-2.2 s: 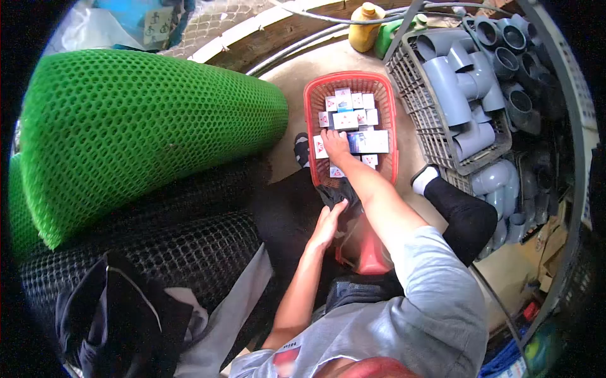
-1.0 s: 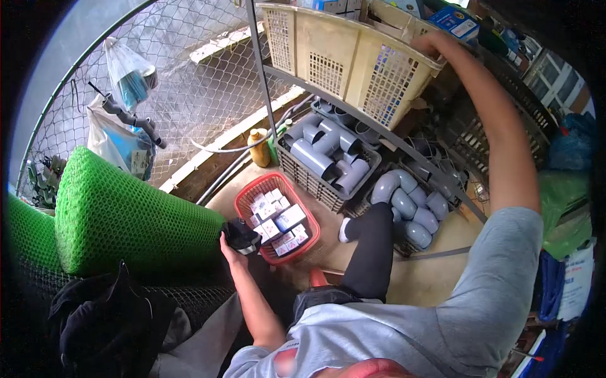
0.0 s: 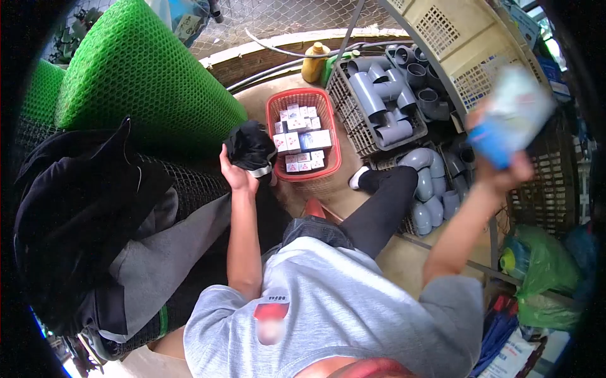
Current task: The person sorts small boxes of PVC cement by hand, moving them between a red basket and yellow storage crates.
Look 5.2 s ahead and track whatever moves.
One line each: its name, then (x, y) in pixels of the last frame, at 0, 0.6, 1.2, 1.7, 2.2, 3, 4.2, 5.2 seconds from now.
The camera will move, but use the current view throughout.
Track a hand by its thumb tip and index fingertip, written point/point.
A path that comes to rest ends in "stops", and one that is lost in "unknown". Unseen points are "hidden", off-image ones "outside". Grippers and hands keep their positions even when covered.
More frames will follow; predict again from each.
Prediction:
black cloth: (251, 146) (329, 154) (343, 162) (361, 171) (370, 165) (356, 193) (282, 133) (285, 129)
small white and blue box: (509, 117) (330, 180) (364, 148) (364, 188) (365, 196) (322, 221) (324, 161) (327, 118)
left hand: (223, 146)/(240, 129) (326, 157)/(327, 123) (354, 172)/(357, 146) (365, 181)/(364, 143) (367, 179)/(368, 148) (365, 192)/(352, 183) (281, 119)/(278, 125) (284, 112)/(279, 115)
right hand: (511, 150)/(499, 111) (339, 163)/(329, 148) (377, 147)/(375, 127) (363, 165)/(362, 146) (379, 167)/(364, 151) (343, 195)/(338, 176) (321, 145)/(328, 135) (319, 111)/(329, 104)

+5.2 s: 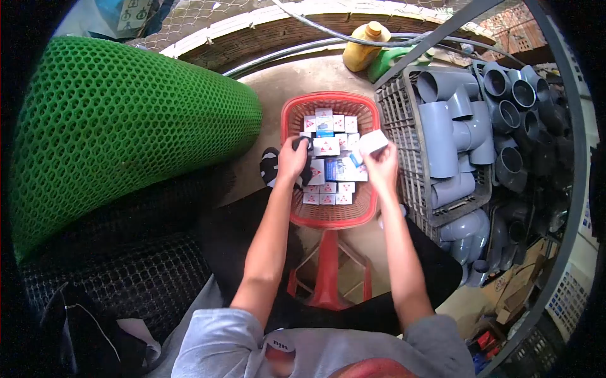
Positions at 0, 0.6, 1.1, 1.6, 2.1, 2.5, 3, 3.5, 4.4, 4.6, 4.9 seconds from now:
black cloth: (305, 165) (305, 199) (268, 248) (236, 229) (236, 234) (236, 233) (232, 236) (273, 375) outside outside outside
small white and blue box: (369, 147) (348, 126) stops
small white and blue box: hidden hidden hidden hidden hidden hidden hidden hidden (423, 367) (409, 356) (398, 351)
left hand: (306, 139)/(298, 137) (305, 183)/(307, 180) (252, 228)/(256, 215) (214, 218)/(217, 207) (215, 220)/(218, 209) (216, 218)/(221, 208) (211, 222)/(215, 211) (258, 376)/(259, 369) outside outside outside
right hand: (362, 151)/(380, 139) (352, 209)/(359, 193) unknown

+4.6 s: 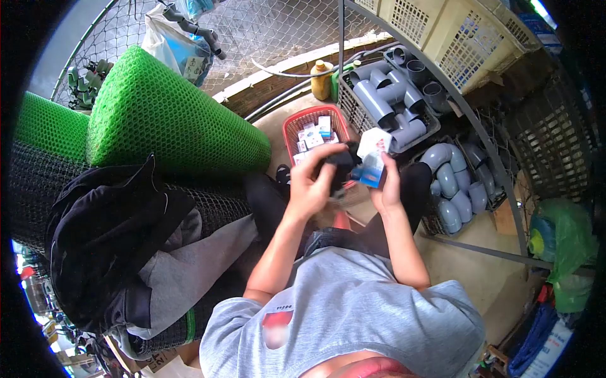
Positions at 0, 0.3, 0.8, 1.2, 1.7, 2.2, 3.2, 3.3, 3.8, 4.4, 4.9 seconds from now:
black cloth: (343, 165) (361, 127) (340, 158) (370, 166) (343, 171) (335, 156) (319, 143) (309, 153) (324, 169) (338, 164) (358, 168)
small white and blue box: (373, 157) (369, 164) (362, 175) hidden hidden hidden hidden hidden hidden hidden (334, 165)
left hand: (332, 170)/(345, 149) (369, 170)/(381, 158) (337, 143)/(333, 112) (356, 176)/(364, 161) (332, 169)/(339, 160) (311, 158)/(329, 147) (328, 166)/(304, 126) (309, 156)/(288, 123) (313, 173)/(303, 140) (343, 184)/(325, 151) (336, 176)/(327, 153)
right hand: (388, 153)/(371, 146) (383, 152)/(356, 143) (371, 160)/(355, 155) (389, 164)/(361, 155) (368, 156)/(355, 153) (329, 177)/(326, 146) (331, 135)/(326, 130) (321, 152)/(320, 143) (340, 151)/(325, 148) (360, 148)/(352, 135) (372, 151)/(353, 138)

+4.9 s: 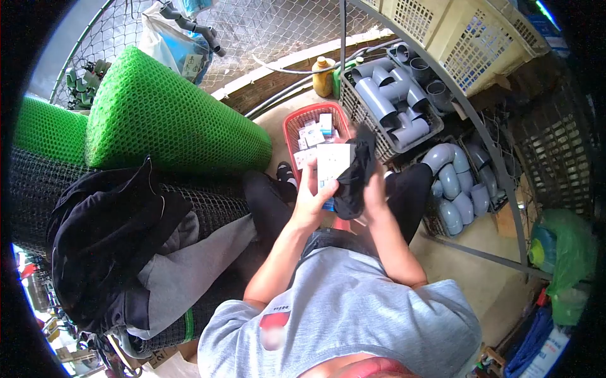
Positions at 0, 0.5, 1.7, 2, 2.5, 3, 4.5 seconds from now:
black cloth: (356, 173) (351, 180) (339, 183) (352, 199) (365, 161) (356, 161) (351, 163)
small white and blue box: (331, 170) (337, 163) (319, 169) (321, 179) (318, 132) (326, 123) (326, 138)
left hand: (333, 182)/(324, 157) (329, 178)/(324, 158) (319, 170)/(313, 156) (320, 175)/(317, 170) (324, 125)/(313, 124) (336, 127)/(331, 115) (324, 135)/(326, 112)
right hand: (371, 155)/(352, 141) (348, 169)/(336, 152) (339, 183)/(333, 176) (356, 189)/(357, 186) (363, 165)/(369, 158) (357, 163)/(358, 154) (352, 166)/(353, 157)

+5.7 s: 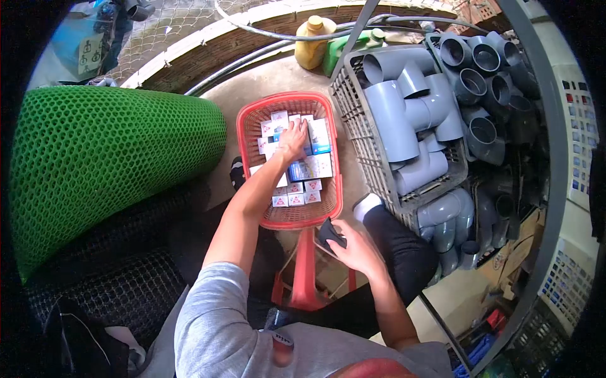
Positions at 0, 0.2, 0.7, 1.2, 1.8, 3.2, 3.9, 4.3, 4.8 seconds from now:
black cloth: (330, 234) (329, 235) (329, 234) (333, 237) (199, 236) hidden hidden outside hidden
left hand: (303, 159)/(304, 120) (311, 155)/(314, 123) (313, 150)/(313, 131) (323, 236)/(326, 211) (200, 249)/(191, 227) unknown

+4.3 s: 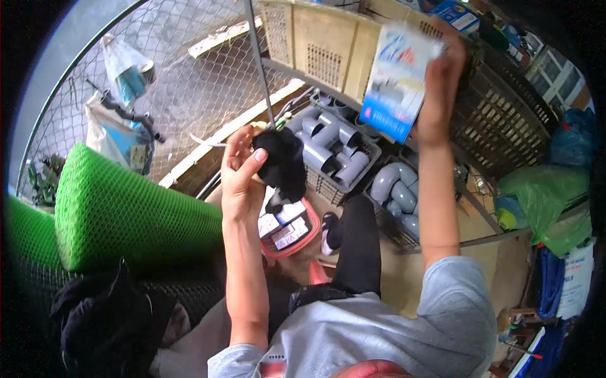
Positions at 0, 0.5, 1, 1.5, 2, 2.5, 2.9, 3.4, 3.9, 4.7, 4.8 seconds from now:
black cloth: (281, 165) (302, 179) (273, 181) (276, 220) (313, 231) (298, 231) (309, 236) (307, 239) (264, 237) (271, 236) (271, 236)
small white and blue box: (400, 82) (328, 251) (307, 240) (305, 243) (320, 198) (330, 243) (332, 224) (320, 207) (268, 184) stops
left hand: (265, 152)/(253, 127) (318, 225)/(335, 215) (286, 221)/(293, 196) (268, 218)/(273, 204) (325, 264)/(342, 248) (317, 251)/(310, 220) (319, 251)/(316, 230) (309, 233)/(306, 219) (269, 236)/(266, 229) (275, 236)/(272, 227) (275, 236)/(273, 228)
right hand: (433, 57)/(435, 28) (353, 172)/(326, 170) (301, 235)/(305, 187) (296, 250)/(314, 186) (337, 181)/(296, 185) (332, 221)/(313, 211) (332, 215)/(323, 204) (321, 195)/(322, 182) (274, 192)/(262, 178) (275, 185)/(266, 176) (274, 186)/(264, 177)

